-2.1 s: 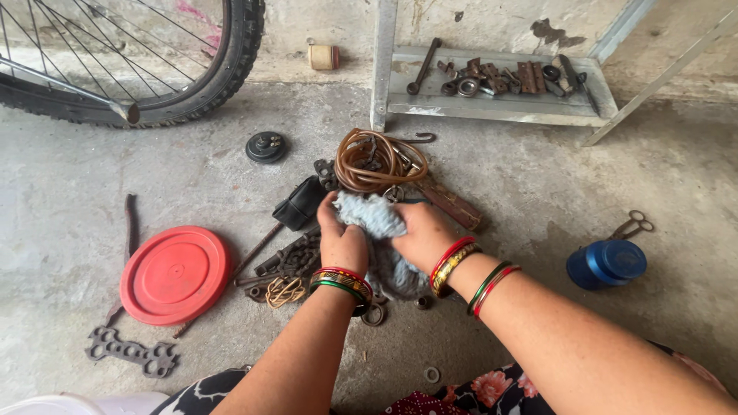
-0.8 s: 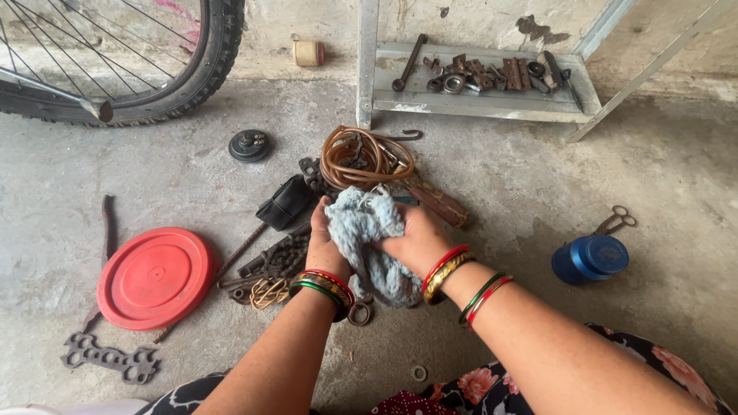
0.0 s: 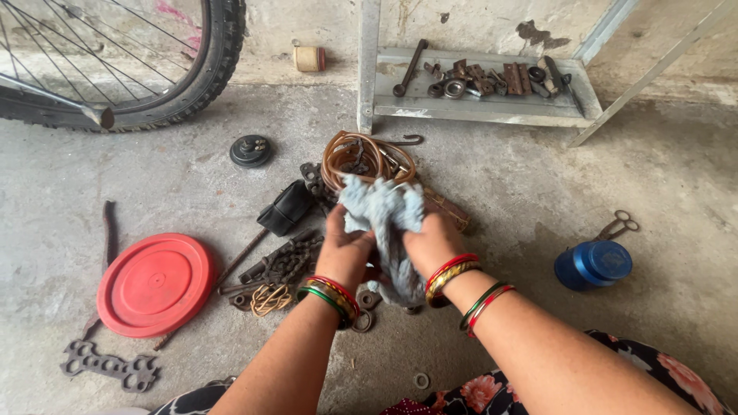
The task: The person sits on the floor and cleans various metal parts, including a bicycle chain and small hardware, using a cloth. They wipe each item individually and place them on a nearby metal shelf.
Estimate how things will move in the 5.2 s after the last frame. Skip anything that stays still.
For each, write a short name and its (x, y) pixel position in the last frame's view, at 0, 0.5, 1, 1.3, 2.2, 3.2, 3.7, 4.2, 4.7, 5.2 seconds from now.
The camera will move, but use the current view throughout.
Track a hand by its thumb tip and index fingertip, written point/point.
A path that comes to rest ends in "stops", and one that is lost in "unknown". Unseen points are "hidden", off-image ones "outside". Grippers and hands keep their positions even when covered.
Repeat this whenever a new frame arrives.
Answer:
light blue cloth: (386, 228) (382, 232) (369, 238) (357, 248) (363, 245) (371, 232) (354, 245) (382, 242) (378, 249) (374, 254)
left hand: (371, 234)/(349, 202) (367, 248)/(346, 200) (348, 230)/(335, 208) (342, 228)/(327, 216) (342, 234)/(339, 218) (353, 225)/(359, 216) (330, 217)/(301, 198) (357, 231)/(331, 218) (352, 226)/(365, 233) (348, 234)/(350, 221)
right hand: (407, 229)/(406, 225) (390, 231)/(399, 225) (375, 231)/(372, 214) (368, 245)/(367, 228) (368, 239)/(368, 227) (391, 227)/(390, 216) (366, 243)/(367, 234) (382, 230)/(385, 214) (387, 238)/(381, 229) (379, 251)/(377, 242)

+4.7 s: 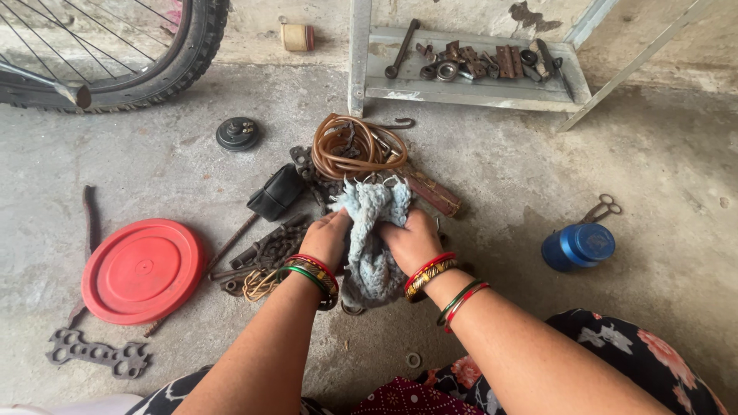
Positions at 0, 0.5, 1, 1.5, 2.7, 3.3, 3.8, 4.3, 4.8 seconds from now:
light blue cloth: (371, 234) (369, 239) (375, 240) (378, 223) (449, 236) (506, 219) (518, 221) stops
small metal bolt: hidden hidden hidden hidden hidden hidden (388, 215) (418, 193) (477, 124)
left hand: (343, 210)/(356, 217) (340, 218)/(342, 206) (349, 227)/(341, 205) (353, 216)/(336, 201) (340, 223)/(314, 191) (342, 226)/(318, 194) (369, 218)/(346, 191) (411, 197)/(400, 166) (435, 139)/(450, 100)
right hand: (379, 222)/(373, 213) (371, 235)/(369, 226) (384, 239)/(383, 232) (388, 211)/(386, 202) (474, 223)/(482, 180) (500, 289)/(486, 222) (399, 221)/(394, 209) (432, 199)/(428, 191) (486, 129)/(475, 129)

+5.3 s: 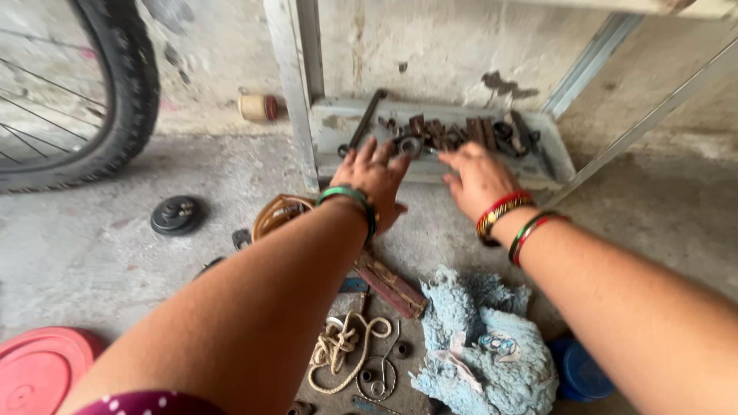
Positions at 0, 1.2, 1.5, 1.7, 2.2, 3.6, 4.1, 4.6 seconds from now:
light blue cloth: (482, 344) (482, 344) (482, 344) (482, 344) (482, 344) (483, 354) (352, 405) (372, 385)
left hand: (404, 209)/(408, 148) (380, 180)/(366, 123) (383, 196)/(372, 132) (373, 237)/(365, 165) (335, 396)/(313, 323) outside/(316, 400) outside/(272, 374) outside/(278, 358)
right hand: (447, 177)/(442, 159) (383, 161)/(382, 139) (385, 170)/(387, 142) (385, 206)/(388, 171) (337, 373)/(338, 316) outside/(484, 373) outside/(350, 411) (329, 396)/(349, 400)

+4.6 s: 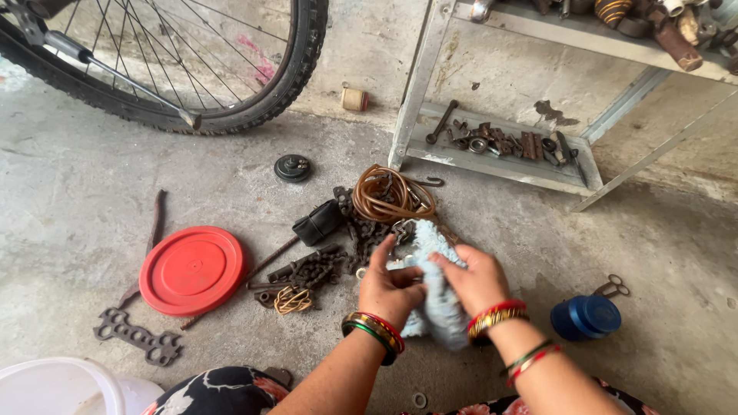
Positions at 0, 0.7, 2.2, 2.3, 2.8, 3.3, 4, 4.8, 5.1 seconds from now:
light blue cloth: (436, 286) (439, 291) (417, 277) (418, 272) (399, 247) (416, 266) (397, 245) (405, 267) (404, 266)
left hand: (423, 289)/(392, 240) (418, 276)/(388, 229) (393, 261)/(384, 216) (400, 257)/(390, 212) (389, 256)/(372, 213) (401, 253)/(385, 215) (385, 253)/(369, 231) (396, 263)/(389, 254) (394, 258)/(368, 257)
right hand: (430, 260)/(438, 270) (446, 253)/(438, 256) (409, 253)/(410, 240) (409, 252)/(408, 238) (397, 246)/(407, 222) (418, 237)/(412, 237) (408, 260)/(410, 229) (403, 269)/(415, 249) (409, 267)/(416, 252)

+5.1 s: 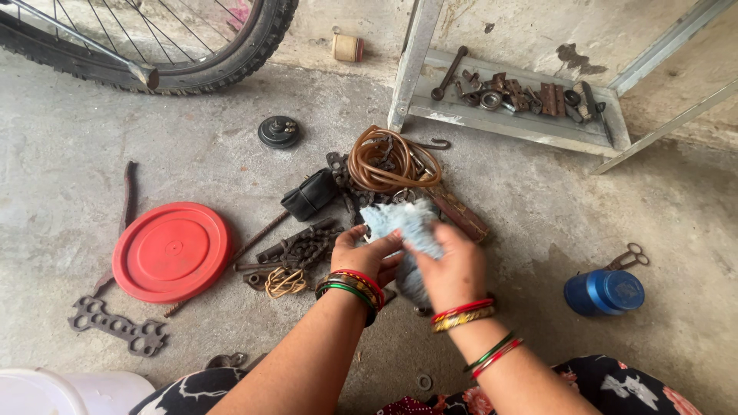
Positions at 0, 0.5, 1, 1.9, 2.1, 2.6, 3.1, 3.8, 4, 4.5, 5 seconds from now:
light blue cloth: (406, 240) (406, 243) (411, 253) (395, 250) (393, 257) (404, 239) (402, 246) (407, 253) (390, 236) (386, 234) (384, 230)
left hand: (395, 235)/(365, 231) (394, 245)/(372, 228) (391, 228)/(392, 242) (342, 201)/(371, 208) (341, 202)/(370, 211) (376, 209)/(404, 206) (360, 215)/(386, 210) (358, 228)/(365, 216) (369, 222)/(387, 216) (374, 228)/(372, 203) (372, 217)/(378, 198)
right hand: (413, 246)/(421, 228) (405, 255)/(415, 237) (415, 247)/(419, 230) (377, 268)/(388, 252) (376, 269)/(388, 250) (407, 240)/(412, 232) (411, 254)/(405, 236) (413, 255)/(415, 249) (386, 258)/(397, 245) (391, 266)/(394, 259) (393, 270)/(393, 261)

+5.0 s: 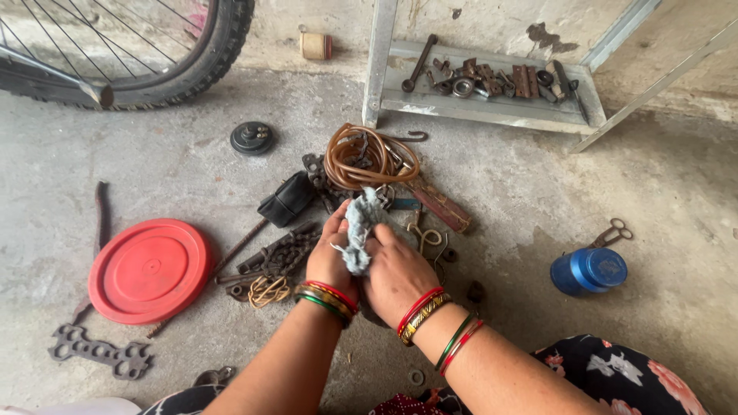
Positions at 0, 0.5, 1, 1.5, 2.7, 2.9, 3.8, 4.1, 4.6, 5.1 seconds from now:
light blue cloth: (361, 231) (403, 274) (517, 224) (510, 243) stops
dark metal ring: hidden (341, 241) (355, 248) (379, 224) (423, 86) (423, 87) stops
small dark metal cap: (475, 292) (475, 292) (475, 292) (475, 292) (475, 292) (475, 292) (475, 292) (475, 292) (463, 273) (450, 255)
left hand: (346, 219)/(352, 200) (326, 221)/(337, 202) (338, 226)/(349, 210) (332, 202)/(374, 194) (407, 214)/(402, 172) (415, 120)/(424, 60) (433, 141)/(440, 97) (370, 211)/(383, 174) (399, 285)/(414, 270) (421, 282)/(430, 273)
right hand: (369, 270)/(369, 261) (416, 270)/(412, 253) (516, 249)/(497, 213) (387, 241)/(384, 214) (417, 97)/(421, 85) (422, 88)/(424, 90) (449, 139)/(445, 108) (480, 234)/(479, 188) (469, 309)/(463, 281) (457, 259)/(455, 250)

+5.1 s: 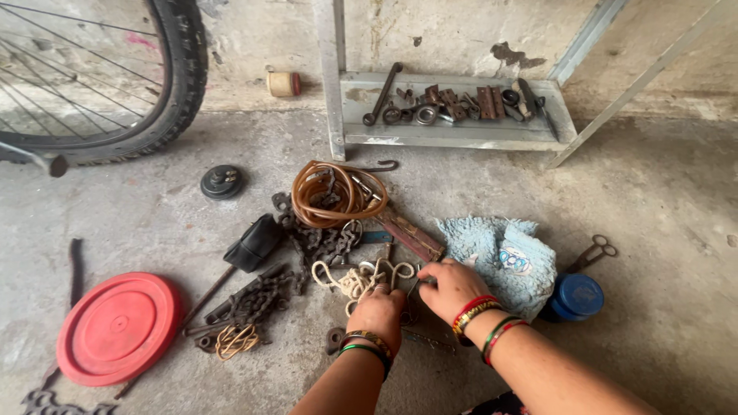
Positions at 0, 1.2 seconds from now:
small dark metal cap: (426, 280) (409, 294)
left hand: (388, 314)/(398, 304) (374, 351)/(378, 331)
right hand: (426, 287)/(424, 277) (414, 305)/(409, 290)

